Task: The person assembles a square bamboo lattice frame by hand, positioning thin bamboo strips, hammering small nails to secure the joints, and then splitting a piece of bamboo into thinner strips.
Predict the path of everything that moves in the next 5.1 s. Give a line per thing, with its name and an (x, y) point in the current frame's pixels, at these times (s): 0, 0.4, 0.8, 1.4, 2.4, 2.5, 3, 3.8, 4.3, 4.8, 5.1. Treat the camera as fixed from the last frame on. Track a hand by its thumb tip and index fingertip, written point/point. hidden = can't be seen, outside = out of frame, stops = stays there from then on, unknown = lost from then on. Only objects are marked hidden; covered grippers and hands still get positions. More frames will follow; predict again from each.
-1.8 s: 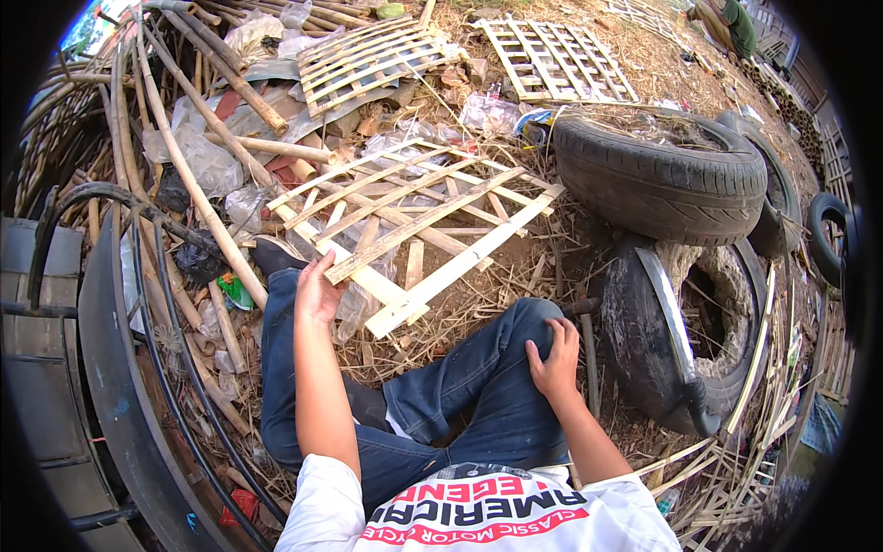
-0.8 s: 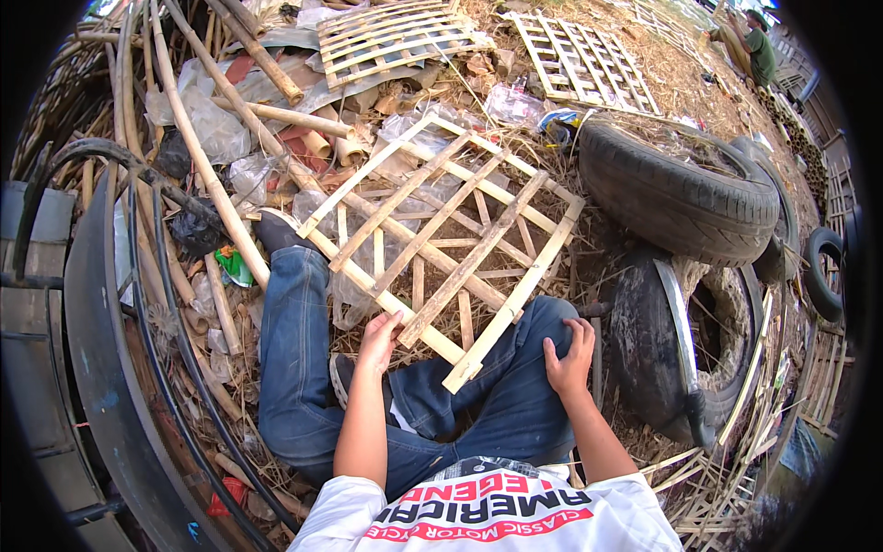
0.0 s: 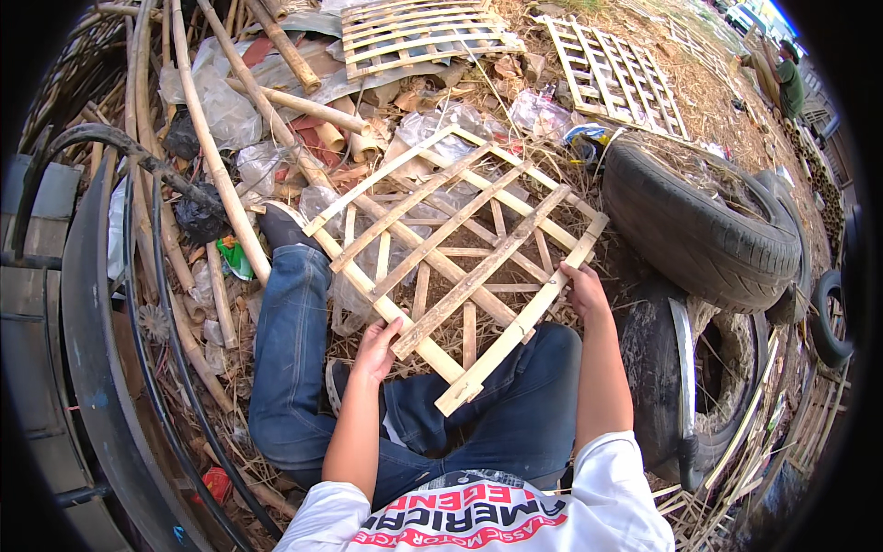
square bamboo lattice frame: (457, 255) (461, 232) (461, 237) (463, 245) (490, 249) stops
left hand: (396, 318)/(404, 313) (403, 313)/(409, 302) (413, 313)/(417, 305) (392, 335)/(398, 329) (364, 323)/(362, 321) (357, 322)/(352, 316) (303, 336)/(303, 323) (348, 335)/(341, 320) (423, 316)/(413, 294) (508, 325)/(503, 292) (499, 335)/(493, 302)
right hand: (563, 262)/(560, 264) (570, 228)/(565, 222) (565, 244)/(561, 242) (567, 278)/(580, 283) (578, 369)/(590, 349) (578, 412)/(591, 395) (579, 443)/(597, 426) (561, 462)/(568, 450) (604, 470)/(611, 464) (665, 462)/(691, 451) (703, 479)/(711, 475)

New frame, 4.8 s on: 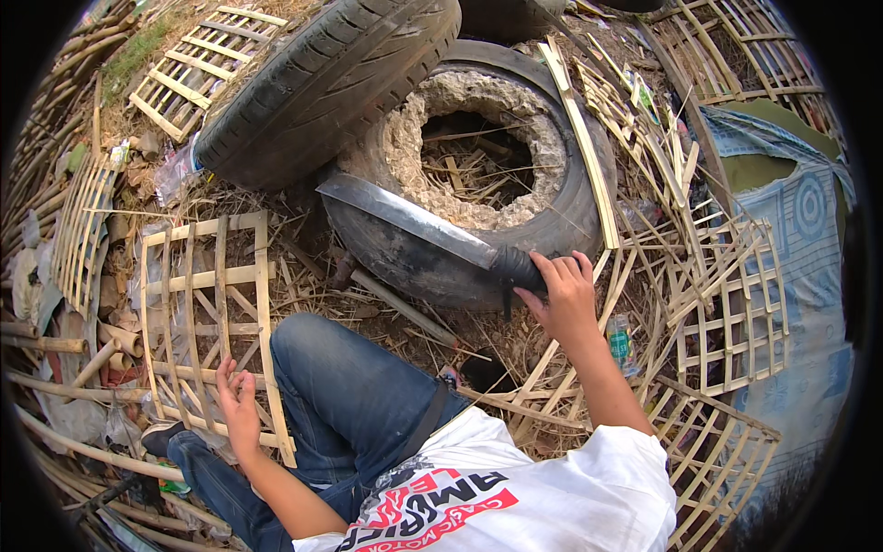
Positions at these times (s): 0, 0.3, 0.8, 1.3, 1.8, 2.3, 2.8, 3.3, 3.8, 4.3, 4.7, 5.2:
long curved bamboo strip: hidden hidden hidden hidden hidden hidden hidden hidden (640, 244) (644, 242) (639, 262) (647, 300)
thin dark bamboo strip: hidden hidden hidden hidden hidden hidden hidden hidden hidden hidden (676, 262) (686, 315)
left hand: (246, 375)/(228, 356) (254, 384)/(234, 366) (297, 374)/(274, 349) (294, 366)/(272, 344) (286, 374)/(270, 353) (278, 383)/(263, 365) (275, 393)/(259, 374) (258, 406)/(245, 387) (264, 412)/(249, 394) (266, 409)/(247, 392) (286, 399)/(260, 371) (390, 411)/(360, 356)
right hand: (524, 291)/(536, 254) (587, 265)/(595, 249) (614, 220)/(627, 219) (597, 227)/(592, 239) (638, 285)/(657, 268) (653, 286)/(661, 284) (605, 300)/(615, 294) (548, 320)/(565, 311) (607, 290)/(623, 282) (645, 266)/(652, 270) (649, 280)/(657, 286) (654, 315)/(672, 320)

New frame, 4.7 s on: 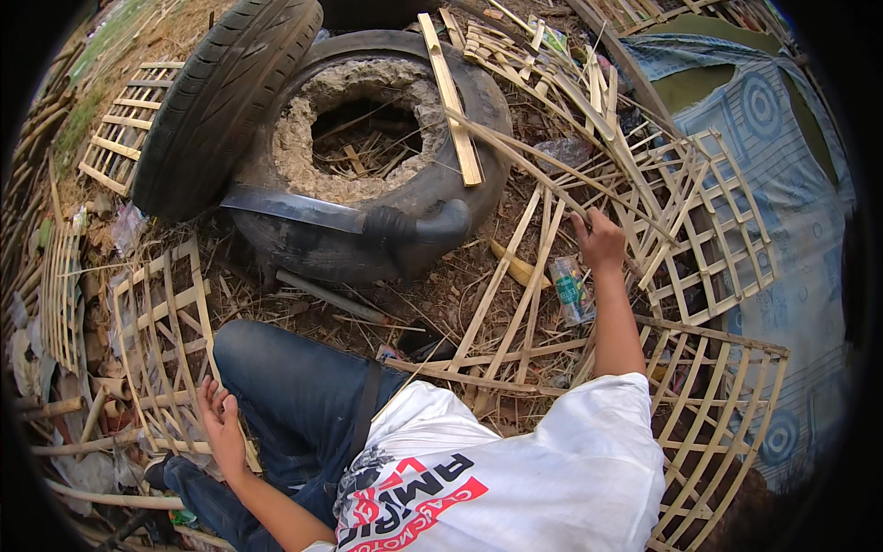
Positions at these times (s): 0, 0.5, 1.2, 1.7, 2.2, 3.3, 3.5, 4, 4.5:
long curved bamboo strip: (566, 197) (583, 239) (583, 253) (568, 282) (564, 280) (570, 271) stops
thin dark bamboo strip: (573, 172) (579, 204) (536, 178) stops
left hand: (231, 396)/(210, 376) (291, 384)/(252, 334) (395, 303)/(373, 240) (313, 348)/(293, 296) (256, 368)/(236, 326) (248, 370)/(236, 342) (244, 371)/(235, 343) (233, 370)/(232, 344) (236, 370)/(232, 344)
right hand: (580, 213)/(593, 219) (591, 247)/(616, 249) (594, 259)/(623, 265) (573, 286)/(588, 275) (535, 273)/(543, 266) (498, 198)/(511, 199) (523, 189)/(521, 197) (538, 196)/(554, 189) (536, 202)/(550, 197)

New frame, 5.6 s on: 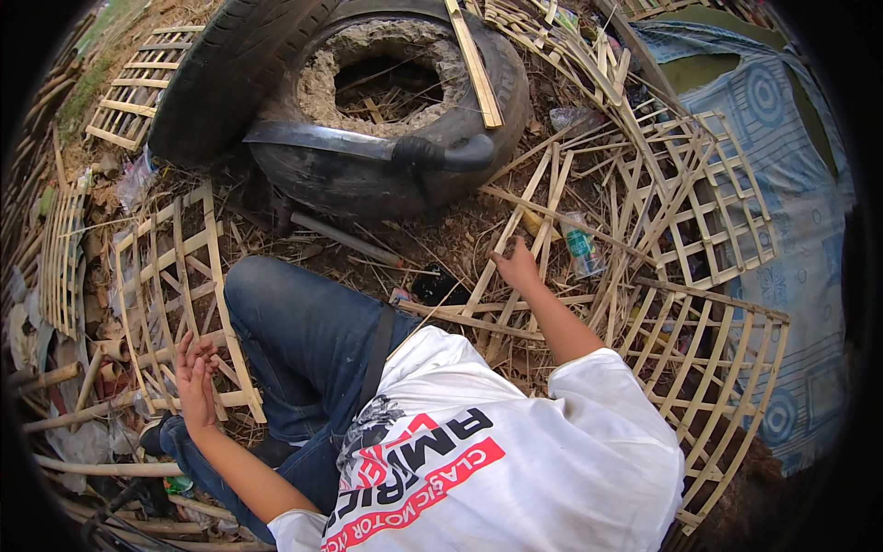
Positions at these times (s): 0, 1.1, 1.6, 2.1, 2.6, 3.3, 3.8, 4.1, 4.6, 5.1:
flat straight bamboo strip: (541, 235) (537, 246) (587, 225) (579, 211) (568, 193) (605, 163) (563, 167) (548, 172) (534, 183) (544, 196)
left hand: (199, 357)/(190, 332) (177, 397)/(170, 374) (177, 382)/(171, 358) (176, 388)/(169, 363) (175, 393)/(167, 366) (204, 398)/(184, 360) (471, 328)/(495, 276) (496, 294)/(519, 256) (477, 289)/(507, 247) (450, 290)/(490, 251)
right hand: (494, 253)/(509, 244) (522, 245)/(524, 241) (576, 217)/(566, 242) (569, 207)/(569, 237) (562, 188)/(565, 219) (587, 151)/(596, 174) (561, 146)/(553, 176) (547, 156)/(543, 184) (534, 171)/(529, 195) (542, 176)/(537, 206)

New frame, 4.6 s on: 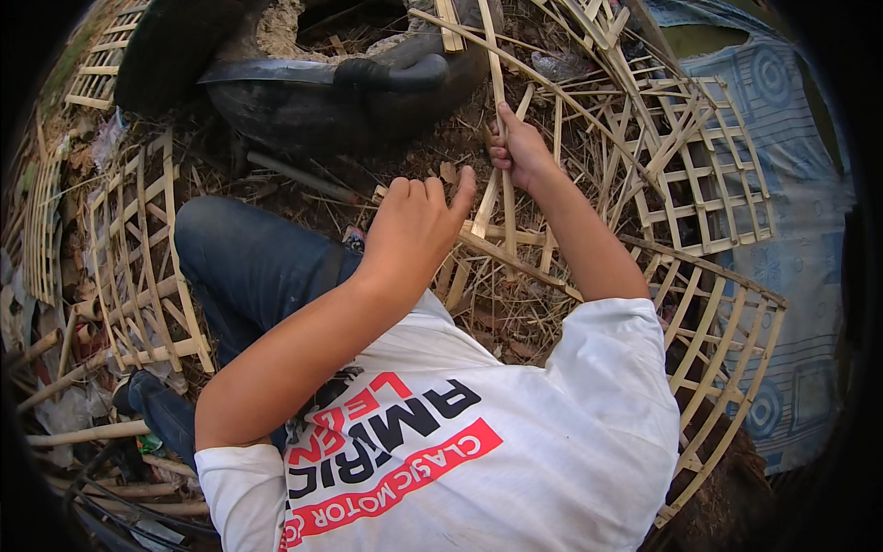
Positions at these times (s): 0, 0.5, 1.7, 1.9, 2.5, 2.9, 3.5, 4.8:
long curved bamboo strip: (566, 97) (566, 97) (532, 127) (539, 142) (539, 142) (539, 142) (604, 112) (756, 53)
flat straight bamboo strip: (499, 110) (514, 126) (492, 162) (483, 140) (503, 183) (475, 155) (491, 191) (491, 191)
left hand: (424, 221)/(459, 174) (398, 224)/(443, 180) (451, 82)/(379, 27) outside outside/(514, 19) outside/(479, 16) outside outside
right hand: (502, 100)/(496, 126) (508, 103)/(502, 136) (457, 194)/(458, 208) (449, 203)/(452, 216) (455, 231)/(460, 239) (528, 200)/(564, 199) (584, 116)/(621, 139) (751, 79)/(756, 110)

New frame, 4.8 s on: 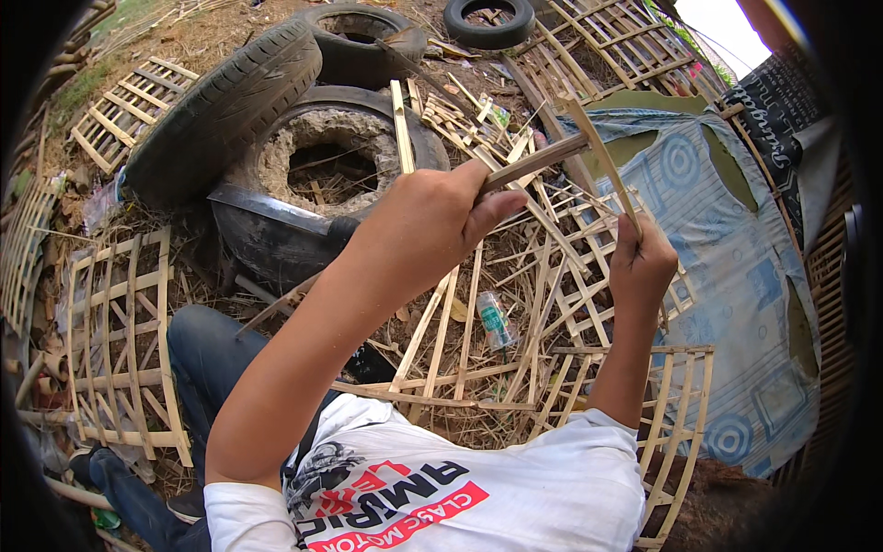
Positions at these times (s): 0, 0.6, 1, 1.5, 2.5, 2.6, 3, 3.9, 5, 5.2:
long curved bamboo strip: (621, 193) (563, 203) (519, 221) (538, 233) (452, 222) (442, 238) (440, 243) (445, 254) (413, 229) (411, 228)
thin dark bamboo strip: (448, 200) (353, 242) (405, 295) (303, 199) (506, 240) stops
left hand: (521, 194)/(473, 199) (421, 208)/(379, 219) (437, 316)/(405, 333) (370, 228)/(318, 203) (225, 275)/(207, 214) (238, 280)/(220, 220) (256, 285)/(241, 225) (284, 257)/(281, 215) (407, 222)/(399, 217) (404, 217)/(395, 215)
right hand: (620, 212)/(627, 229) (563, 209)/(582, 230) (508, 241)/(530, 264) (535, 248)/(547, 265) (454, 231)/(467, 245) (450, 242)/(463, 254) (443, 249)/(456, 262) (453, 261)/(462, 278) (422, 239)/(440, 261) (419, 238)/(436, 260)

